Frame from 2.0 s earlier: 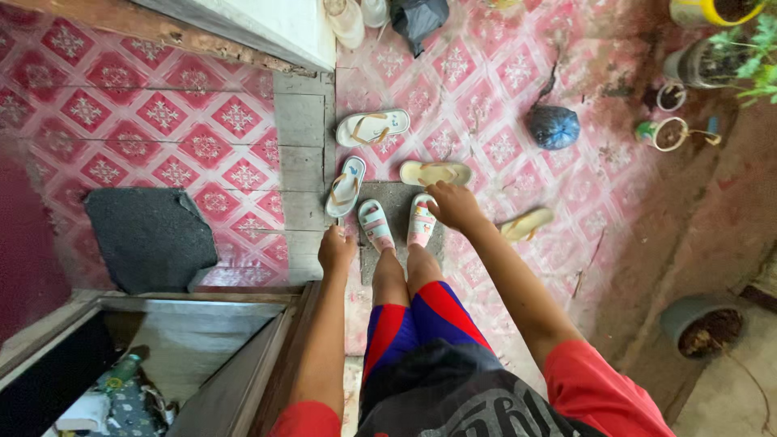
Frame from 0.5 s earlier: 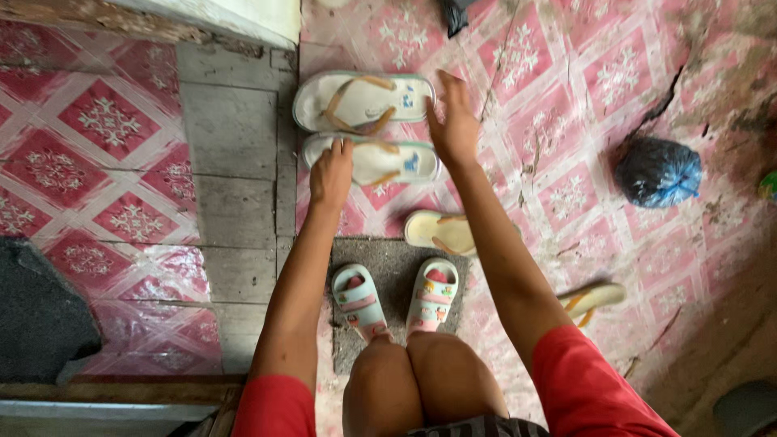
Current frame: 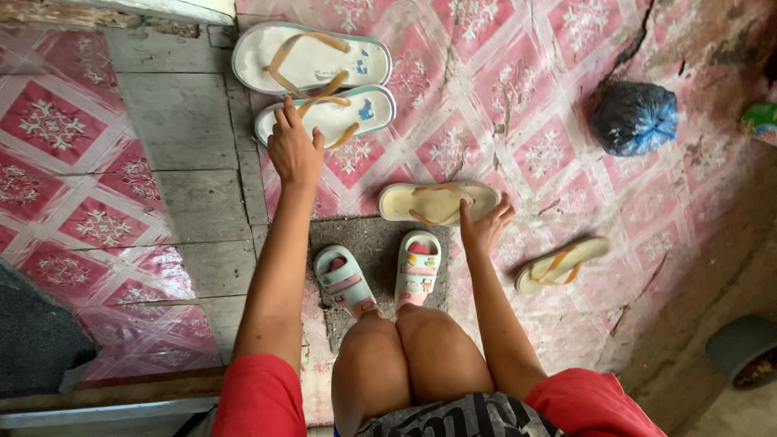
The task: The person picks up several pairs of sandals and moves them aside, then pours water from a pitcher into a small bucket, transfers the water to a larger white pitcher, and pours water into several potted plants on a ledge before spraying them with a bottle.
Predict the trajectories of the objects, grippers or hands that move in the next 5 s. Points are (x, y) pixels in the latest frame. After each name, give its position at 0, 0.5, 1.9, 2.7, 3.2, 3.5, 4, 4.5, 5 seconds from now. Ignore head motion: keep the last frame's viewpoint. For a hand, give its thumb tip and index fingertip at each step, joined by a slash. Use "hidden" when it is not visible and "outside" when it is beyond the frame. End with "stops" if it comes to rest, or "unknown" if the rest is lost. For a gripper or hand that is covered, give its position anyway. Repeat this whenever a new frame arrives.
beige flip-flop: (438, 203) (439, 203) (347, 212) (335, 176) stops
beige flip-flop: (562, 263) (562, 263) (481, 220) (362, 227) stops
left hand: (315, 130)/(289, 99) (396, 223)/(396, 199) (325, 223)/(322, 219) (298, 276)/(283, 268) (314, 300)/(276, 281) (359, 317)/(328, 280) (405, 415)/(375, 373) outside outside
right hand: (464, 202)/(488, 190) (457, 192)/(464, 184) (472, 211)/(470, 218) (326, 224)/(342, 226) (348, 237)/(375, 211) (431, 292)/(463, 258) (639, 394)/(742, 349) outside/(735, 397) outside

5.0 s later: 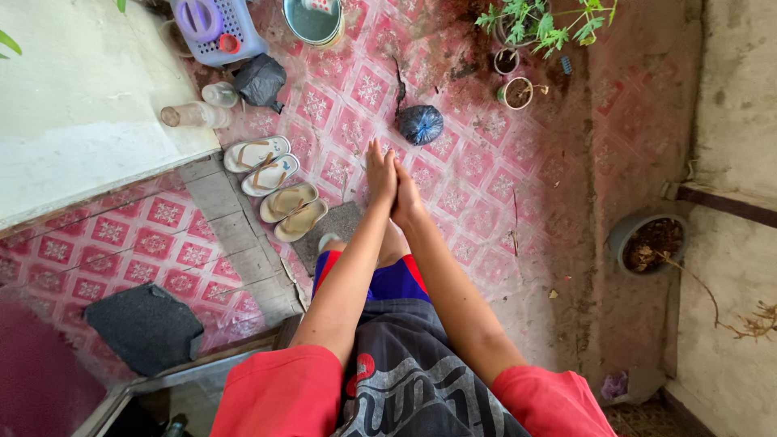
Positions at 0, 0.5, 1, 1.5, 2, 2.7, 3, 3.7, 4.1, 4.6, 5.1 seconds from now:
small blue-lined bucket with polka-dot cup: (314, 16) (314, 16) (314, 16) (314, 16) (318, 15) (317, 18) (316, 28) (336, 13) (351, 1) stops
left hand: (391, 149)/(374, 135) (361, 82)/(349, 77) (291, 13)/(275, 3) (279, 17)/(273, 15) (292, 20)/(289, 25) (294, 20)/(290, 32) (297, 37)/(288, 42) (302, 15)/(302, 27) (315, 1)/(313, 15) stops
right hand: (396, 160)/(374, 159) (372, 88)/(357, 90) outside/(316, 4) outside/(352, 9) (349, 14)/(351, 25) (348, 10)/(347, 23) (342, 22)/(348, 33) (368, 1)/(371, 18) outside/(392, 7) outside/(390, 7) outside

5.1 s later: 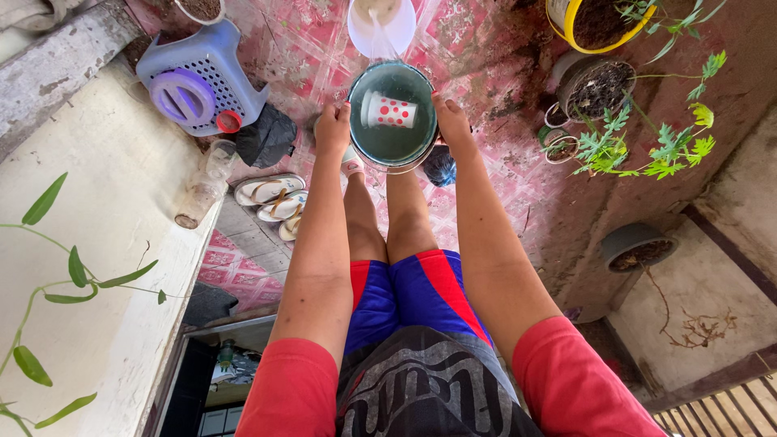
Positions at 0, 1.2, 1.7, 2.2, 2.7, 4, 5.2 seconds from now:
small blue-lined bucket with polka-dot cup: (392, 115) (399, 116) (406, 122) stops
left hand: (346, 102)/(340, 115) (353, 104)/(350, 117) (360, 112)/(357, 122) (360, 111)/(359, 121) (360, 111)/(360, 120) (362, 105)/(364, 119) (360, 96)/(358, 109)
right hand: (436, 93)/(432, 112) (444, 92)/(438, 111) (447, 94)/(452, 115) (447, 92)/(456, 108) (446, 91)/(469, 100) (443, 87)/(460, 108) (443, 80)/(445, 111)

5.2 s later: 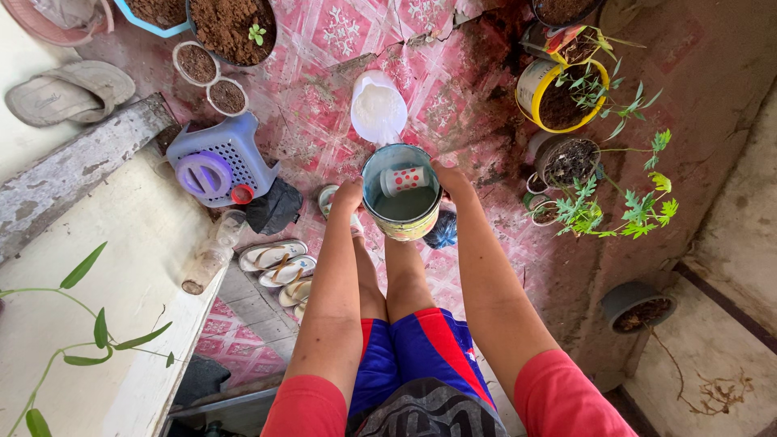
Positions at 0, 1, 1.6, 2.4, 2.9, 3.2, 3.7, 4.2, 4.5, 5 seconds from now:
small blue-lined bucket with polka-dot cup: (402, 191) (402, 192) (402, 190) (397, 194) (381, 197) (356, 209) (331, 173) (329, 164) stops
left hand: (361, 173)/(359, 183) (362, 172)/(367, 186) (362, 169)/(369, 189) (360, 165)/(369, 184) (340, 180)/(341, 188) (321, 192)/(318, 190) (288, 160)/(290, 164) (292, 151)/(292, 159) (296, 159)/(298, 165) (338, 182)/(316, 168)
right hand: (433, 159)/(435, 184) (432, 157)/(435, 180) (430, 152)/(433, 176) (425, 154)/(426, 177) (419, 176)/(417, 203) (391, 197)/(390, 208) (353, 178)/(359, 171) (355, 170)/(358, 162) (355, 175)/(349, 175) (392, 154)/(410, 146)

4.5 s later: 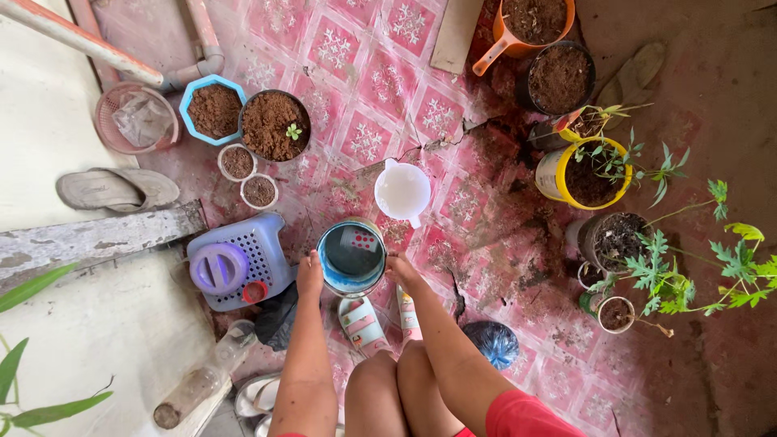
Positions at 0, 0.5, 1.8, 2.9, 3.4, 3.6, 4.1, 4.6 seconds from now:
white plastic pitcher: (402, 191) (402, 191) (401, 191) outside hidden hidden hidden hidden
left hand: (315, 246)/(317, 258) (359, 261)/(335, 244) (347, 309)/(321, 295) outside unknown
right hand: (377, 255)/(372, 256) (417, 233)/(436, 227) (412, 206)/(413, 208) outside unknown

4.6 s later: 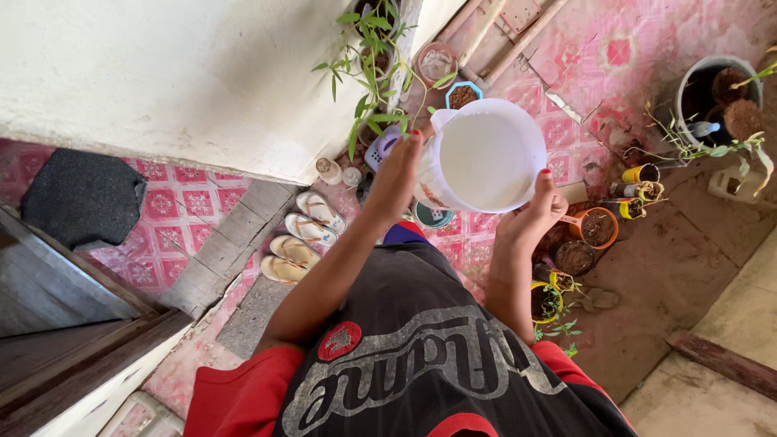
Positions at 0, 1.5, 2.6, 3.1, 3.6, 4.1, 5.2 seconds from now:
white plastic pitcher: (486, 157) (446, 37) (433, 30) stops
left hand: (411, 134)/(425, 123) (366, 54)/(365, 64) (369, 55)/(366, 63) (370, 46)/(373, 65) (369, 44)/(372, 65) (371, 48)/(372, 61) (370, 36)/(373, 61)
right hand: (549, 175)/(534, 207) (491, 38)/(485, 62) (476, 23)/(474, 51) (474, 13)/(473, 45) (477, 9)/(474, 39) (475, 4)/(476, 36) (480, 7)/(480, 37)

